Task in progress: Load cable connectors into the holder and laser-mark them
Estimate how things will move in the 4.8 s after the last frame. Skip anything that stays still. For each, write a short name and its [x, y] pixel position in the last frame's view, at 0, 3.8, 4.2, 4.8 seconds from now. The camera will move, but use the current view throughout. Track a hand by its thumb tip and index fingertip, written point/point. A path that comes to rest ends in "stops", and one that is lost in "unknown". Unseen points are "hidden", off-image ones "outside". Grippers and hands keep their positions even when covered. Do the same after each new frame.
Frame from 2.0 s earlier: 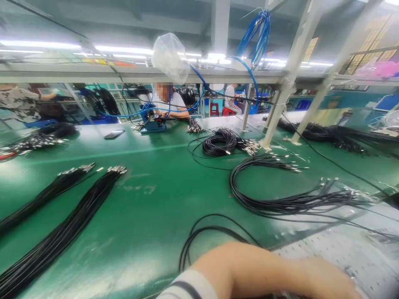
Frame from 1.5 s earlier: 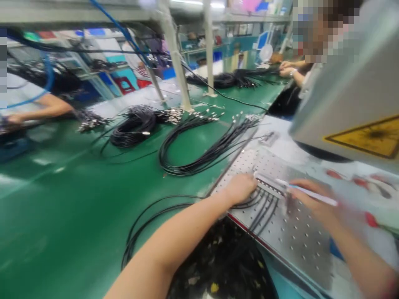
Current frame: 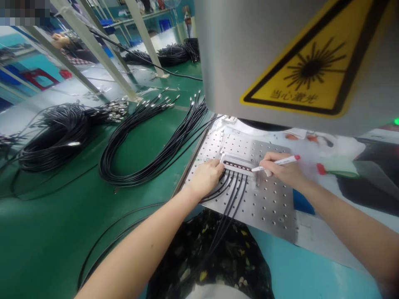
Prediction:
white marker pen with red cap: [277, 163] [302, 175] stops
bunch of black cables with metal connectors: [229, 199] [229, 199] [229, 199] [204, 193]
right hand: [263, 160]/[270, 169] [306, 197]/[303, 186] [280, 182]/[278, 169] [258, 177]/[251, 161]

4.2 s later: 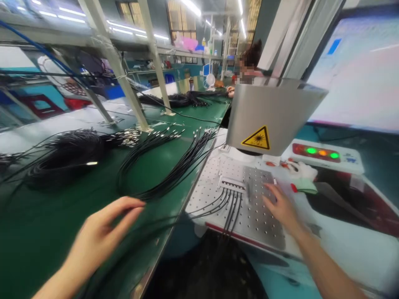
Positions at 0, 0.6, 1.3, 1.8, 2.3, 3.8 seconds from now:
bunch of black cables with metal connectors: [226, 213] [206, 210] [213, 217] [213, 216] [223, 212] [227, 208]
left hand: [138, 210]/[144, 207] [253, 212]/[248, 190] [215, 180]/[215, 173] [211, 187]/[215, 187] [219, 187]/[220, 189] unknown
right hand: [264, 196]/[262, 186] [248, 194]/[242, 181] [238, 196]/[234, 189] [234, 196]/[234, 193] [244, 194]/[242, 192] [284, 194]/[277, 189]

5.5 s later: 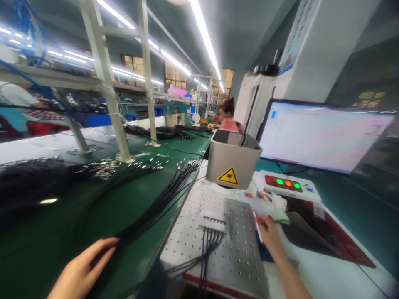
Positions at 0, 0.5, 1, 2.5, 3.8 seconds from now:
slotted metal connector holder with hinged lid: [213, 222] [214, 222] [189, 229] outside outside
bunch of black cables with metal connectors: [206, 253] [205, 258] [166, 270] hidden hidden
left hand: [115, 248]/[118, 241] [206, 233]/[198, 223] [173, 228]/[168, 225] outside outside
right hand: [262, 223]/[257, 219] [227, 231]/[222, 216] [195, 247]/[195, 217] outside outside/[46, 297]

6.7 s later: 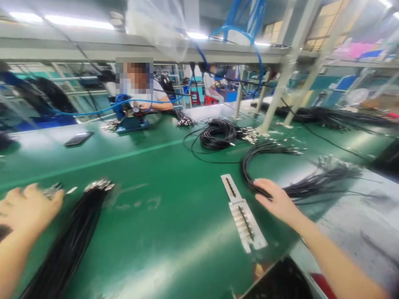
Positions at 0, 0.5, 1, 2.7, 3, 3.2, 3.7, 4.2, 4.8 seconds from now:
bunch of black cables with metal connectors: hidden hidden [261, 157] [150, 297] outside outside [80, 261] [94, 248] [100, 243]
right hand: [256, 195]/[251, 184] [260, 176]/[260, 179] [273, 155]/[277, 157] [245, 231]/[239, 225] [219, 272]/[211, 275] [232, 271]/[228, 270] [254, 210]/[245, 207] [255, 212]/[240, 209] [253, 210]/[240, 209]

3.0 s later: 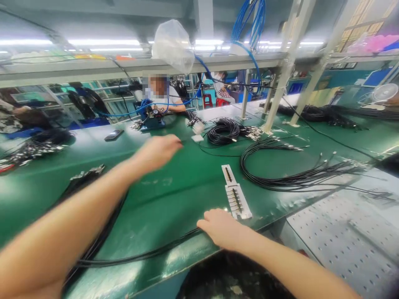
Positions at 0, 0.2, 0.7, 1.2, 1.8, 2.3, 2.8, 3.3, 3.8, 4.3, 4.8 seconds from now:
bunch of black cables with metal connectors: [125, 259] [102, 224] [122, 205] [130, 199] [133, 196] [135, 197] [138, 195] [138, 194] [137, 196] [142, 193] [142, 195]
right hand: [210, 229]/[205, 230] [220, 228]/[217, 229] [244, 190]/[237, 188] [246, 193]/[234, 191] [245, 192]/[234, 191] [250, 192]/[238, 189] [248, 196]/[235, 194] [247, 196]/[235, 194] [253, 197]/[242, 194] [250, 202]/[237, 197] [251, 201]/[239, 197]

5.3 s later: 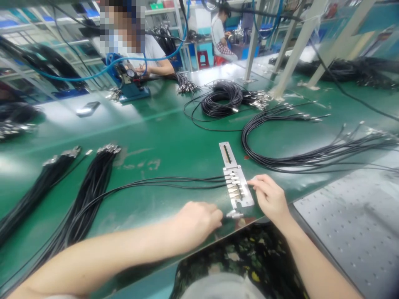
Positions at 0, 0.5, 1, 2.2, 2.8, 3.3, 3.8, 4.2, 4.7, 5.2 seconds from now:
bunch of black cables with metal connectors: [109, 194] [110, 192] [113, 189] [107, 195] [115, 190] [122, 185] [108, 193] [105, 197] [112, 192] [118, 188]
left hand: [218, 224]/[214, 227] [223, 185]/[222, 185] [225, 191]/[222, 195] [208, 204]/[209, 207] [215, 196]/[214, 203] [220, 202]/[231, 192] [228, 234]/[222, 227] [219, 232]/[215, 231] [216, 198]/[213, 205] [220, 201]/[216, 206]
right hand: [259, 185]/[247, 184] [259, 186]/[247, 185] [254, 188]/[241, 186] [260, 189]/[247, 186] [257, 191]/[242, 188] [254, 192]/[242, 192] [260, 190]/[248, 191] [262, 190]/[250, 190] [261, 189]/[249, 188] [257, 195]/[242, 196]

